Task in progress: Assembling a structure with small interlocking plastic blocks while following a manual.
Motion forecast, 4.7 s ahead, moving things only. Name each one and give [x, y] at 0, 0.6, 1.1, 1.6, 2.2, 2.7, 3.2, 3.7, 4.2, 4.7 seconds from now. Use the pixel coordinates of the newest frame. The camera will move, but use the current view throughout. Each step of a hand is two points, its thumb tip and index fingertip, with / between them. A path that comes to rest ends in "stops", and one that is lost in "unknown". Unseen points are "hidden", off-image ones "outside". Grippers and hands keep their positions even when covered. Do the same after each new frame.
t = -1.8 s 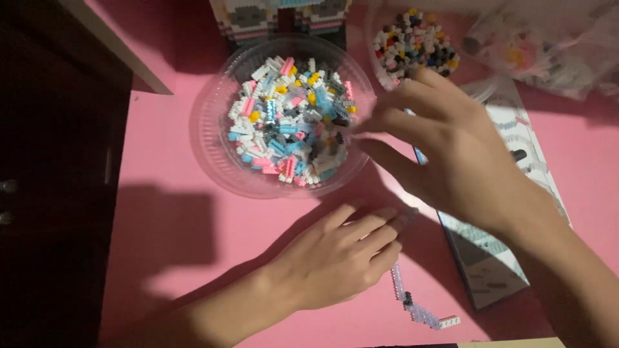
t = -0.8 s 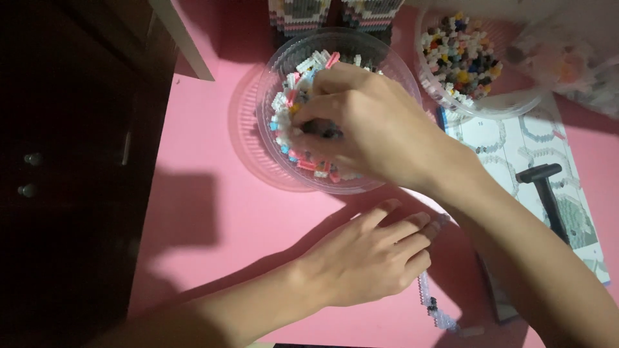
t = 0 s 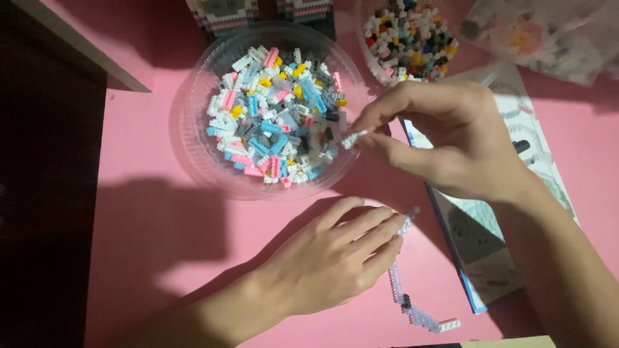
curved lavender, black and white block assembly: [396, 284] [396, 284] [401, 266] [400, 269] [397, 271] [399, 270] [404, 258] [403, 264] stops
small black hammer: [521, 147] [521, 147] [521, 147] [521, 147] [521, 147] [521, 147] [521, 147] [519, 182] [453, 234] [544, 202]
long white block: [353, 139] [449, 205] [443, 199] [437, 192] [427, 191] [425, 191] [419, 191] [425, 191] stops
left hand: [385, 247]/[394, 238] [389, 238]/[398, 229] [410, 226]/[407, 221] [403, 227]/[403, 227] [395, 233]/[398, 229] [394, 233]/[396, 229] [398, 227]/[401, 223] [391, 233]/[401, 227] [383, 236]/[403, 225] [388, 239]/[402, 228]
right hand: [361, 141]/[359, 130] [457, 223]/[451, 208] [435, 220]/[436, 198] [439, 210]/[434, 195] [437, 212]/[428, 193] [421, 210]/[429, 190] [426, 205]/[421, 192] [531, 212]/[546, 201] [508, 273]/[487, 263] [574, 239]/[572, 230]

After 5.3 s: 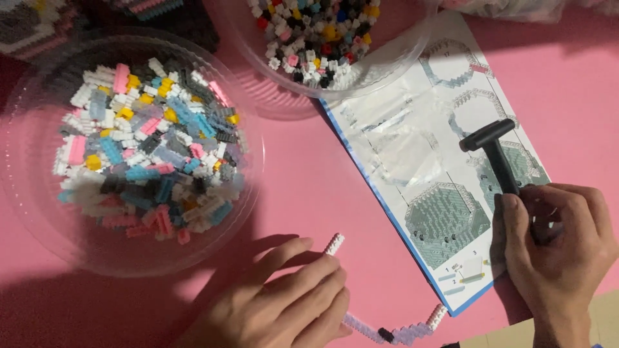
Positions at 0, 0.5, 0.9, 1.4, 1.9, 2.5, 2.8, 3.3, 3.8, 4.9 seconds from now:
curved lavender, black and white block assembly: [360, 326] outside [354, 347] [328, 337] [344, 327] [378, 326] [403, 274] [398, 293] stops
small black hammer: [501, 168] [497, 160] [487, 159] stops
long white block: [335, 244] [308, 260] [292, 269] [281, 256] [280, 255] [305, 256] [335, 225] hidden hidden hidden
short white block: hidden hidden hidden hidden hidden hidden hidden [153, 171] [154, 149] hidden
left hand: [338, 292]/[338, 288] [342, 330]/[319, 336] [328, 324]/[322, 341] outside [341, 333]/[332, 338] [407, 345]/[377, 341] [413, 298]/[401, 301] [366, 323]/[338, 222] [349, 277]/[338, 231] [358, 291]/[350, 220]
right hand: [515, 193]/[531, 195] [504, 197]/[523, 181] [288, 221]/[288, 205] [204, 185]/[228, 191] [204, 185]/[227, 168] [211, 166]/[226, 161] [213, 171]/[230, 164] [169, 185]/[166, 174] [158, 156]/[155, 150] [431, 218]/[420, 206]

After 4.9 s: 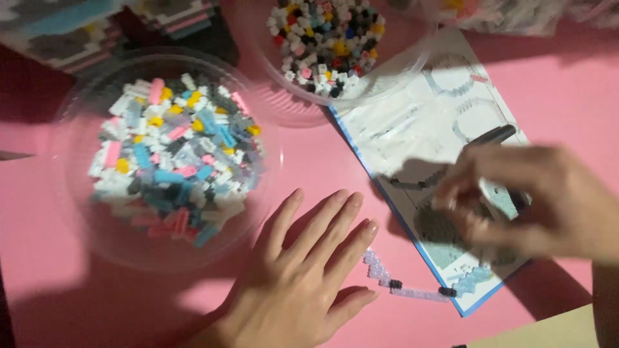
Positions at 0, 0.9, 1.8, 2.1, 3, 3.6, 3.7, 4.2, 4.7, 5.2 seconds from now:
small black hammer: [501, 145] [501, 145] [501, 145] [501, 145] [501, 145] [501, 145] [501, 145] [501, 145] [508, 173] [473, 275]
short white block: hidden [412, 222] [400, 224] [384, 223] [382, 225] [382, 225] [382, 224] [381, 227] [377, 223] [377, 223]
left hand: [380, 291]/[370, 222] [382, 293]/[374, 245] [378, 294]/[380, 255] [377, 292]/[379, 255] [376, 286]/[378, 253] [376, 283]/[376, 255] [376, 284]/[377, 257] [373, 284]/[371, 264] [377, 292]/[376, 259] [367, 290]/[378, 256]
right hand: [450, 219]/[438, 208] [421, 240]/[421, 214] [402, 239]/[404, 216] [385, 239]/[387, 216] [383, 238]/[386, 217] [381, 236]/[387, 216] [382, 233]/[387, 215] [380, 236]/[387, 216] [526, 211]/[539, 197] [504, 285]/[487, 276]

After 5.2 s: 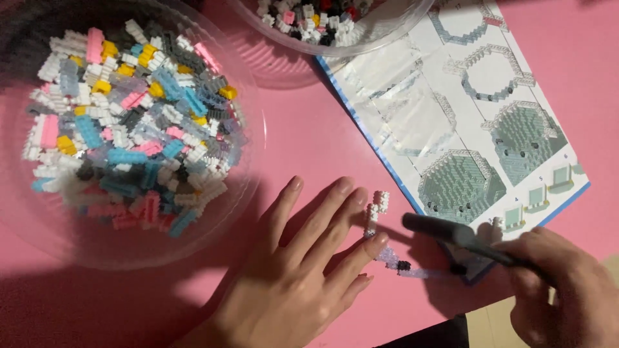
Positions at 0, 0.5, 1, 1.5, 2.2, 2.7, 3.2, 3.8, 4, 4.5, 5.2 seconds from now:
small black hammer: [484, 248] [524, 267] [473, 253] [447, 234] [462, 241] [488, 243] [446, 228] [446, 229] [450, 232] [529, 199] [460, 260]
right hand: [512, 256]/[493, 246] [523, 274]/[518, 277] [529, 273]/[505, 258] [513, 241]/[494, 254] [509, 248]/[493, 247] [528, 253]/[503, 252] [499, 232]/[486, 245] [509, 266]/[488, 258] [505, 242]/[496, 255] [549, 254]/[536, 241] [496, 284]/[490, 298]

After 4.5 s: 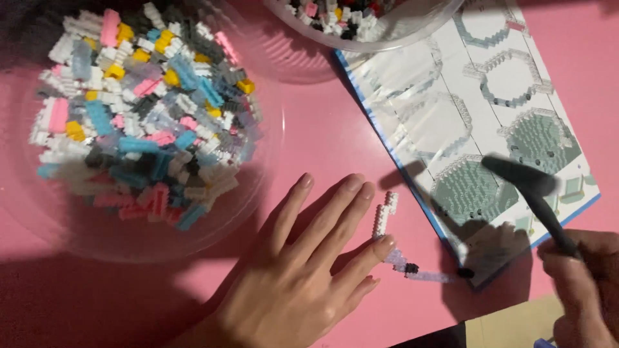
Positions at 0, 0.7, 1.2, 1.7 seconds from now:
small black hammer: [544, 209] [467, 268] [467, 268] [574, 131]
left hand: [379, 274]/[389, 239] [382, 280]/[390, 244] [385, 280]/[390, 247] [391, 287]/[392, 231]
right hand: [559, 264]/[546, 251] [509, 294]/[500, 306] [511, 308]/[503, 311] [581, 189]/[587, 225]

